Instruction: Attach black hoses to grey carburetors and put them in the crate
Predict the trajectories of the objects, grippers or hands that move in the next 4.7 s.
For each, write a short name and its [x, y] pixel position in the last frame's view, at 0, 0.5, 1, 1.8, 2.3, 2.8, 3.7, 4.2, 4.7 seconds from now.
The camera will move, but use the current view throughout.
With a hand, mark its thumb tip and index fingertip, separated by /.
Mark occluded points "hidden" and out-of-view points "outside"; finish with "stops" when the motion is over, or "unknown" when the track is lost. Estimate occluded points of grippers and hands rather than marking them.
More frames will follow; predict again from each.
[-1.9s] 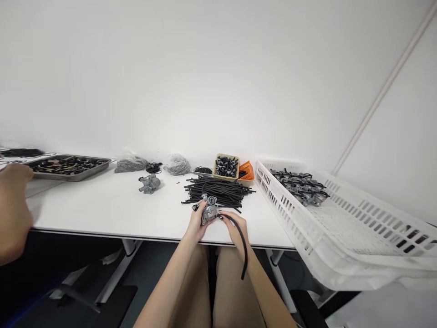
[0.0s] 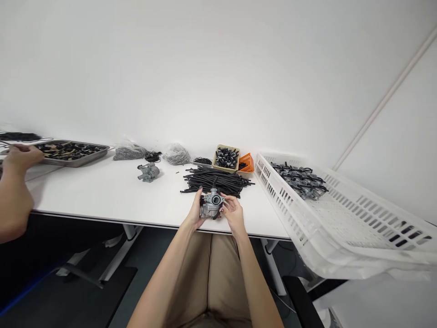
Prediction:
grey metal carburetor: [212, 204] [213, 209] [212, 206] [208, 196] [210, 197] [211, 198] [212, 201] [217, 203] [223, 202]
black rubber hose: [222, 191] [219, 190] [201, 201] [211, 197] [214, 198] [215, 199] [211, 200] [212, 203] [216, 200]
left hand: [204, 187]/[217, 194] [209, 195]/[216, 200] unknown
right hand: [219, 207]/[224, 200] [219, 217]/[223, 188] [221, 205]/[225, 189] [217, 207]/[215, 206] [221, 207]/[220, 205] [221, 206]/[221, 205] [217, 209]/[221, 192] [216, 210]/[225, 196] [217, 207]/[231, 194]

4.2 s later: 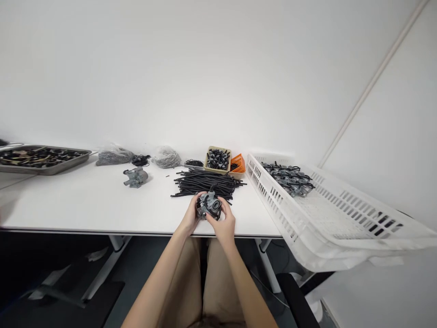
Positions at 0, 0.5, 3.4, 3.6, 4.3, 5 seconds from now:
grey metal carburetor: [136, 179] [136, 179] [136, 179] [136, 179] [133, 178] [162, 203]
left hand: [198, 194]/[206, 194] [204, 196]/[210, 194] [208, 204]/[210, 205] [209, 201]/[212, 204] [138, 183]/[132, 181] [161, 194]/[157, 203]
right hand: [208, 213]/[217, 198] [209, 210]/[223, 196] [242, 234]/[232, 228] [227, 216]/[221, 213] [220, 197]/[215, 195] [220, 191]/[216, 189]

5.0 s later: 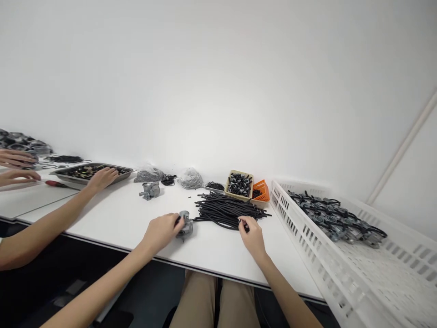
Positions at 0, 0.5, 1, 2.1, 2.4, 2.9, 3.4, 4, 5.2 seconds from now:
grey metal carburetor: [183, 225] [231, 234] [229, 232] [231, 240] [231, 241] [230, 238] [235, 240] [236, 239] [236, 243]
small black and silver fitting: hidden hidden hidden [246, 201] [239, 201] [240, 225] [240, 228] [244, 227] [245, 231]
left hand: [184, 217]/[178, 226] [236, 239]/[231, 244] [229, 236]/[229, 236] [228, 232]/[228, 236] [228, 232]/[228, 236] [235, 245]/[233, 223] [239, 252]/[236, 223] [239, 249]/[237, 221] [239, 249]/[238, 225]
right hand: [242, 221]/[237, 218] [242, 193]/[241, 193] [250, 191]/[246, 188] [244, 204]/[240, 198] [239, 202]/[238, 201] [240, 227]/[246, 217] [242, 237]/[241, 230] [245, 234]/[241, 227] [244, 235]/[242, 229]

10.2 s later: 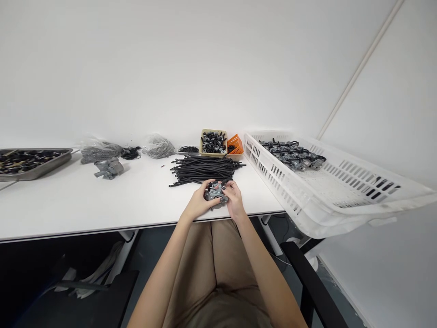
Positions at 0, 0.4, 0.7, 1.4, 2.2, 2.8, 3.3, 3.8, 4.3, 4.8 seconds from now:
grey metal carburetor: [216, 194] [215, 194] [216, 194] [216, 194] [216, 195] [216, 194] [215, 193] [214, 195] [202, 194] [203, 197]
left hand: [220, 199]/[216, 181] [221, 199]/[217, 181] [220, 199]/[216, 181] [220, 200]/[216, 181] [220, 201]/[217, 183] [220, 200]/[215, 184] [220, 200]/[215, 184] [218, 197]/[215, 181] [195, 181]/[206, 185] [197, 182]/[206, 182]
right hand: [223, 188]/[227, 187] [219, 188]/[220, 182] [224, 186]/[226, 188] [222, 187]/[220, 184] [221, 188]/[220, 186] [226, 183]/[223, 181] [225, 184]/[222, 179] [218, 186]/[216, 184] [198, 168]/[195, 169] [200, 163]/[196, 163]

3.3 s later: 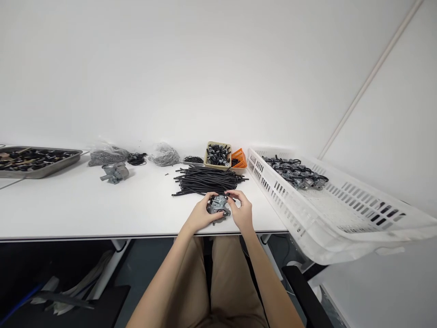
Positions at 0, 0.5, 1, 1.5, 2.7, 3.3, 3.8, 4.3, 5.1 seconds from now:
grey metal carburetor: [218, 206] [217, 208] [205, 206] [206, 209] [204, 204] stops
black rubber hose: hidden hidden hidden hidden [266, 202] [252, 200] [246, 201] stops
left hand: [223, 213]/[219, 196] [222, 210]/[219, 193] [199, 192]/[210, 197] [202, 193]/[210, 194] [200, 194]/[204, 194] stops
right hand: [229, 197]/[226, 193] [222, 199]/[220, 197] [204, 180]/[200, 180] [205, 174]/[201, 173] [262, 196]/[256, 192] [263, 197]/[254, 198] [237, 198]/[231, 202] [223, 203]/[220, 207] [222, 204]/[221, 207]

